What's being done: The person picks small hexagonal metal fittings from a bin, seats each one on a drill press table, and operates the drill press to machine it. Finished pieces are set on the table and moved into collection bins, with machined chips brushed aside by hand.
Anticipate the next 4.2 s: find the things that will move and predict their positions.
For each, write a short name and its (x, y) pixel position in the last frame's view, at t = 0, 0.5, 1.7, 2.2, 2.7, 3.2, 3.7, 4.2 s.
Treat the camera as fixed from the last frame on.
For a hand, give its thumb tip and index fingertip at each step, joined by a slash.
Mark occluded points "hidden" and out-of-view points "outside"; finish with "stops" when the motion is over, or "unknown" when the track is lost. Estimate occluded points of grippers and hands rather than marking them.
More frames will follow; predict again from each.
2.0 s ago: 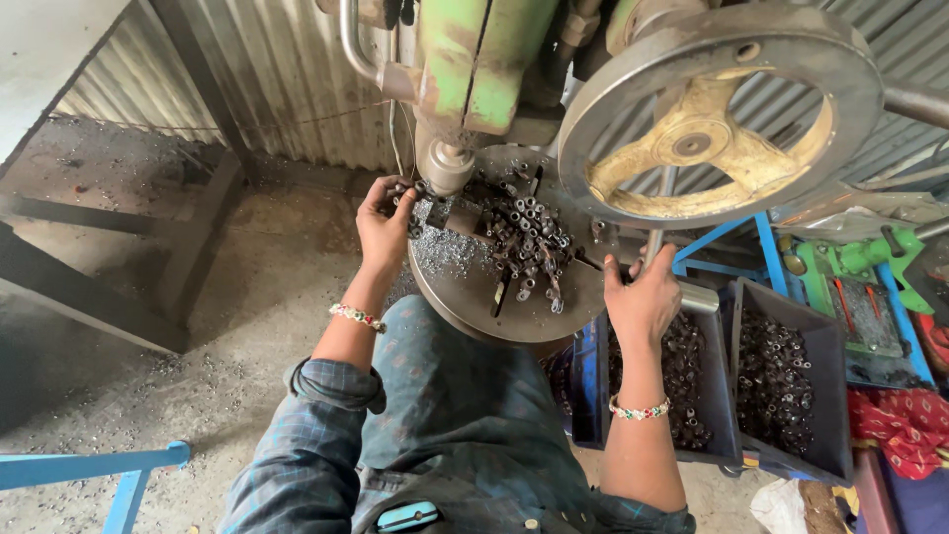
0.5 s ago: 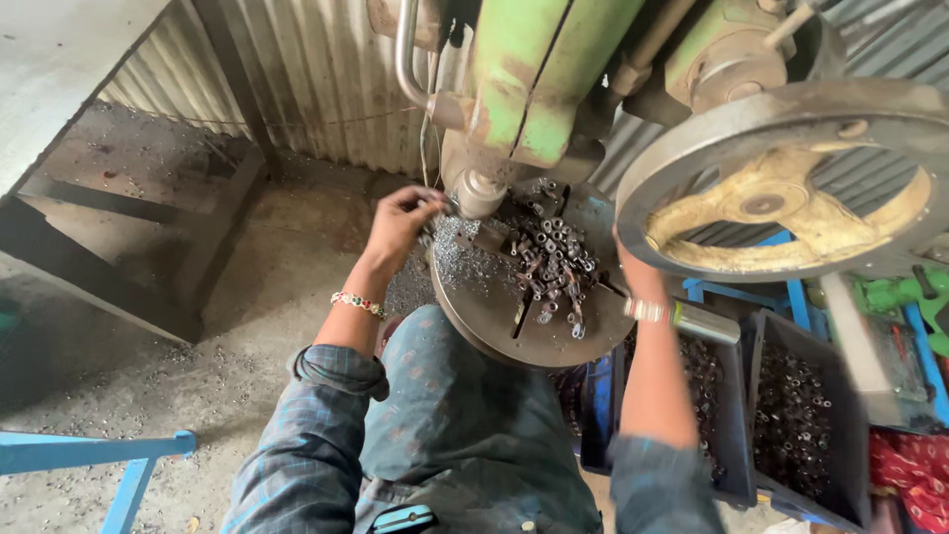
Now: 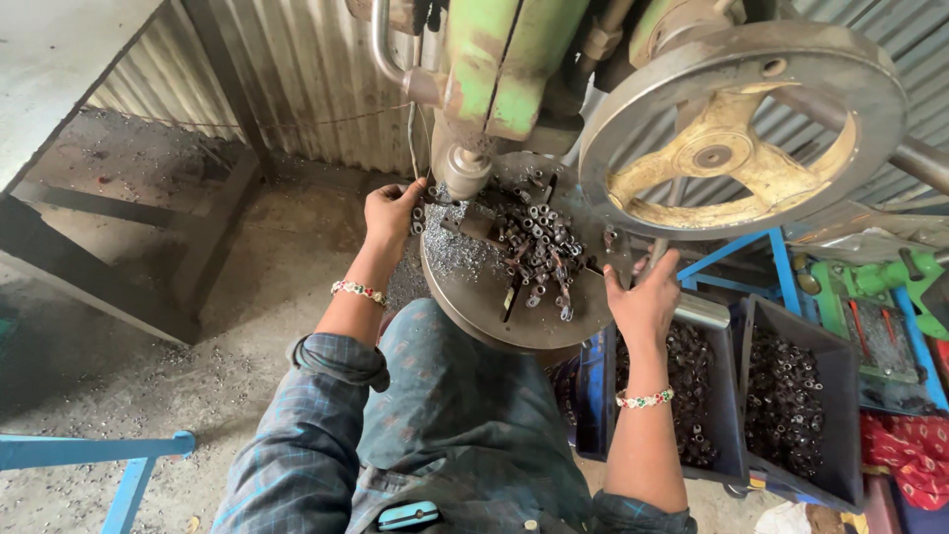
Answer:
drill press feed lever: (672, 205) (663, 163) (665, 232) (655, 239) (639, 184) (643, 210) (663, 232) (672, 233)
handful of metal fittings: (414, 208) (423, 211) (498, 289) (521, 323) hidden hidden hidden hidden
handful of metal fittings: hidden hidden hidden hidden hidden hidden (559, 270) (422, 231)
left hand: (424, 182)/(420, 197) (435, 190)/(430, 201) (507, 297)/(504, 285) (535, 309)/(533, 306) (652, 397)/(656, 404) (608, 368)/(613, 356) (563, 310)/(574, 305) (422, 215)/(423, 212)
right hand: (606, 268)/(653, 253) (600, 213)/(650, 193) (619, 264)/(650, 264) (614, 263)/(647, 262) (596, 277)/(634, 258) (600, 276)/(640, 263) (615, 275)/(652, 267) (620, 274)/(657, 272)

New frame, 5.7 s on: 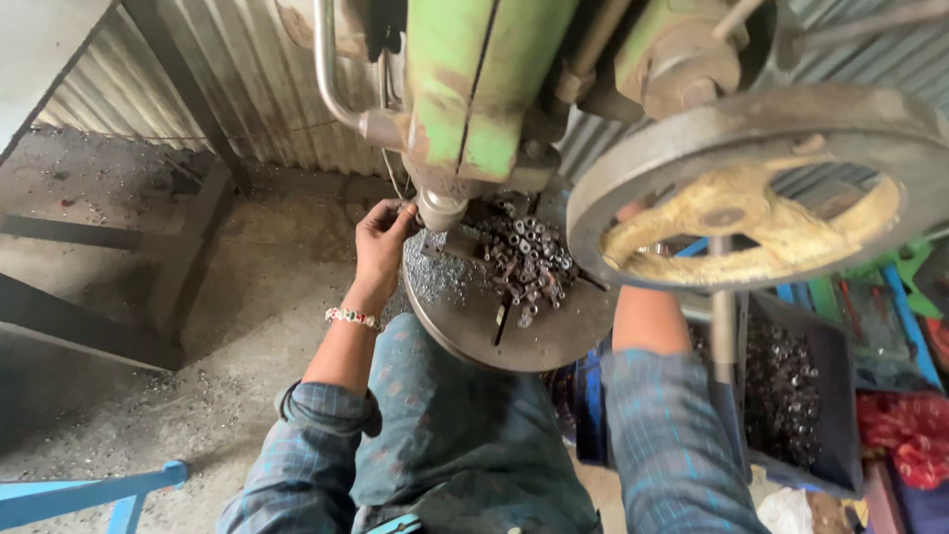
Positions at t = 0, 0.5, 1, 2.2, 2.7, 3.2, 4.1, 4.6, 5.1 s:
drill press feed lever: (675, 148) (660, 225) (659, 216) (668, 239) (654, 216) (660, 206) (662, 207) (652, 214) (660, 148)
handful of metal fittings: (403, 217) (358, 207) (396, 214) (272, 209) (509, 287) hidden hidden hidden hidden
handful of metal fittings: hidden hidden hidden hidden hidden (428, 310) (398, 225) stops
left hand: (410, 206)/(412, 207) (357, 195)/(357, 199) (397, 194)/(396, 203) (253, 189)/(264, 195) (538, 315)/(512, 295) (432, 284)/(438, 287) (394, 215)/(396, 205) (407, 211)/(412, 204) (409, 211)/(410, 208)
right hand: (610, 173)/(650, 155) (603, 276)/(641, 263) (601, 278)/(650, 259) (615, 284)/(660, 253) (604, 253)/(652, 235) (605, 253)/(649, 237) (606, 246)/(640, 239) (602, 237)/(629, 230) (613, 160)/(648, 153)

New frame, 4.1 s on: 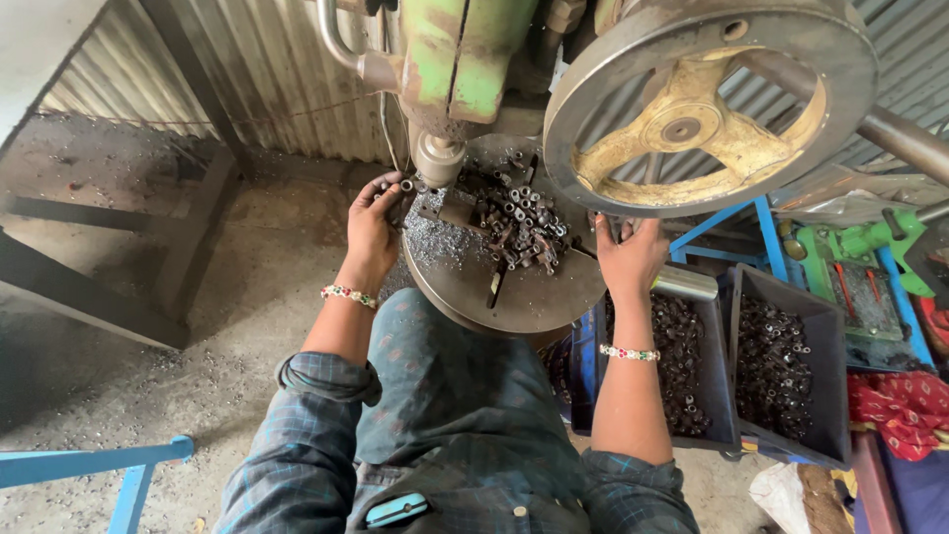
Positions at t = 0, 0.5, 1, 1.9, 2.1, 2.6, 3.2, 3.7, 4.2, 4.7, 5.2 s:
drill press feed lever: (652, 175) (643, 185) (653, 122) (649, 183) (650, 187) (648, 186) (664, 115) (652, 179) stops
handful of metal fittings: (397, 196) (406, 195) (403, 196) (395, 185) (394, 182) (405, 199) (409, 192) (336, 235) (482, 240) hidden hidden
handful of metal fittings: hidden hidden hidden hidden hidden hidden hidden hidden hidden (387, 223) (401, 187)
left hand: (394, 186)/(395, 176) (406, 182)/(411, 175) (408, 181)/(409, 179) (396, 165)/(393, 181) (398, 165)/(392, 180) (408, 173)/(404, 191) (414, 172)/(414, 183) (315, 220)/(318, 224) (498, 271)/(489, 243) (394, 212)/(394, 214) (418, 170)/(413, 186)
right hand: (599, 215)/(632, 208) (596, 208)/(622, 201) (607, 135)/(641, 127) (592, 232)/(633, 226) (592, 234)/(630, 232) (591, 228)/(628, 225) (611, 145)/(651, 129) (597, 232)/(647, 212) stops

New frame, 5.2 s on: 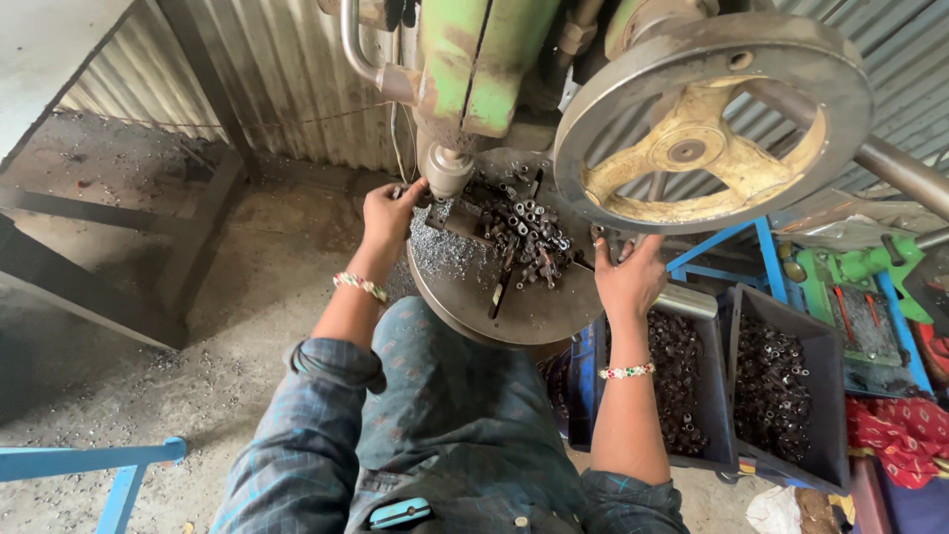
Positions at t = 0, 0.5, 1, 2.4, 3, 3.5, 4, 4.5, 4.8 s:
drill press feed lever: (655, 193) (665, 167) (654, 163) (664, 203) (659, 198) (655, 163) (651, 179) (657, 208) (654, 203)
handful of metal fittings: (408, 196) (399, 200) (405, 194) (348, 175) (406, 198) (410, 196) (404, 195) (402, 185) (310, 185)
left hand: (425, 180)/(420, 196) (415, 188)/(414, 192) (417, 189)/(419, 187) (355, 161)/(358, 182) (406, 185)/(407, 201) (422, 185)/(425, 195) (410, 180)/(409, 190) (394, 159)/(391, 162) (296, 168)/(295, 174)
right hand: (601, 242)/(643, 232) (621, 172)/(667, 161) (591, 199)/(629, 179) (603, 266)/(645, 252) (599, 262)/(644, 247) (592, 179)/(630, 168) (594, 224)/(634, 215) (602, 263)/(643, 256) (601, 259)/(642, 251)

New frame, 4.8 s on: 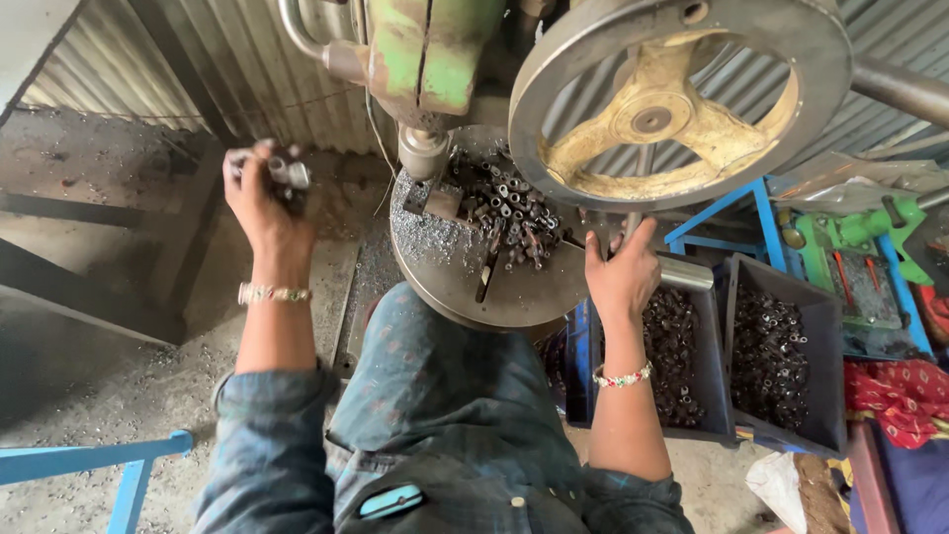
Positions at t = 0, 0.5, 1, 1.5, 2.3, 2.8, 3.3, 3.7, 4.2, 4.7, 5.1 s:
drill press feed lever: (642, 175) (636, 171) (637, 166) (644, 163) (645, 166) (637, 133) (643, 127) (641, 168) (641, 167) (638, 148) (652, 102)
handful of metal fittings: (283, 174) (495, 242) hidden hidden hidden hidden hidden hidden hidden hidden hidden
handful of metal fittings: hidden hidden (456, 248) (365, 183) (378, 174) (395, 192) (389, 192) (375, 182) (376, 175) (386, 192) (394, 185)
left hand: (267, 157)/(267, 163) (490, 262)/(508, 249) (469, 244)/(464, 230) (377, 168)/(369, 163) (394, 165)/(390, 165) (396, 170)/(398, 173) (389, 175)/(394, 171) (379, 161)/(377, 178) (388, 162)/(380, 171) (399, 168)/(398, 180) (404, 165)/(406, 171)
right hand: (589, 236)/(632, 226) (588, 229)/(627, 220) (589, 230)/(627, 218) (592, 229)/(631, 220) (592, 226)/(629, 217) (576, 181)/(609, 160) (585, 162)/(613, 134) (584, 234)/(628, 216) (584, 229)/(630, 210) (580, 203)/(617, 187) (608, 124)/(653, 108)

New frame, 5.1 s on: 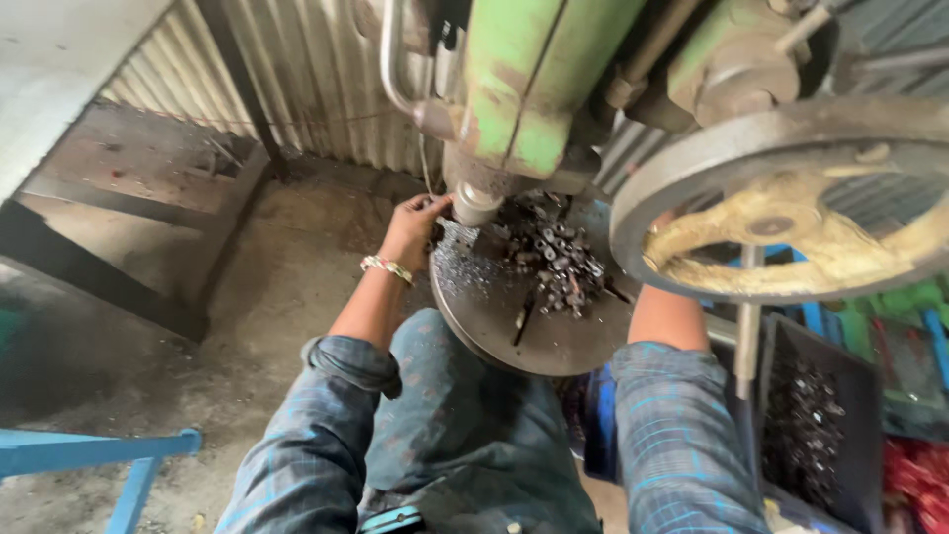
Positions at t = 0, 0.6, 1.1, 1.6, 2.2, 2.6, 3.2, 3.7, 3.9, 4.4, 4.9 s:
drill press feed lever: (704, 156) (695, 242) (684, 238) (686, 228) (689, 228) (694, 230) (696, 227) (695, 226) (695, 227) (693, 229) (694, 186)
handful of metal fittings: (437, 215) (325, 221) (574, 289) hidden hidden hidden hidden hidden hidden hidden hidden
handful of metal fittings: hidden hidden hidden (565, 276) (457, 303) (418, 270) (410, 228) (413, 205) (405, 203) (428, 184) (424, 217)
left hand: (449, 197)/(451, 202) (307, 200)/(314, 203) (561, 303)/(572, 294) (558, 284)/(570, 281) (455, 274)/(463, 279) (410, 235)/(423, 234) (438, 222)/(434, 216) (438, 217)/(416, 210) (436, 211)/(417, 210) (436, 207)/(434, 187) (443, 205)/(446, 205)
right hand: (656, 173)/(705, 162) (635, 292)/(680, 289) (631, 284)/(672, 278) (631, 283)/(669, 281) (633, 283)/(671, 281) (636, 284)/(674, 281) (637, 284)/(674, 281) (635, 284)/(673, 282) (635, 284)/(673, 280) (635, 282)/(673, 279) (633, 215)/(678, 206)

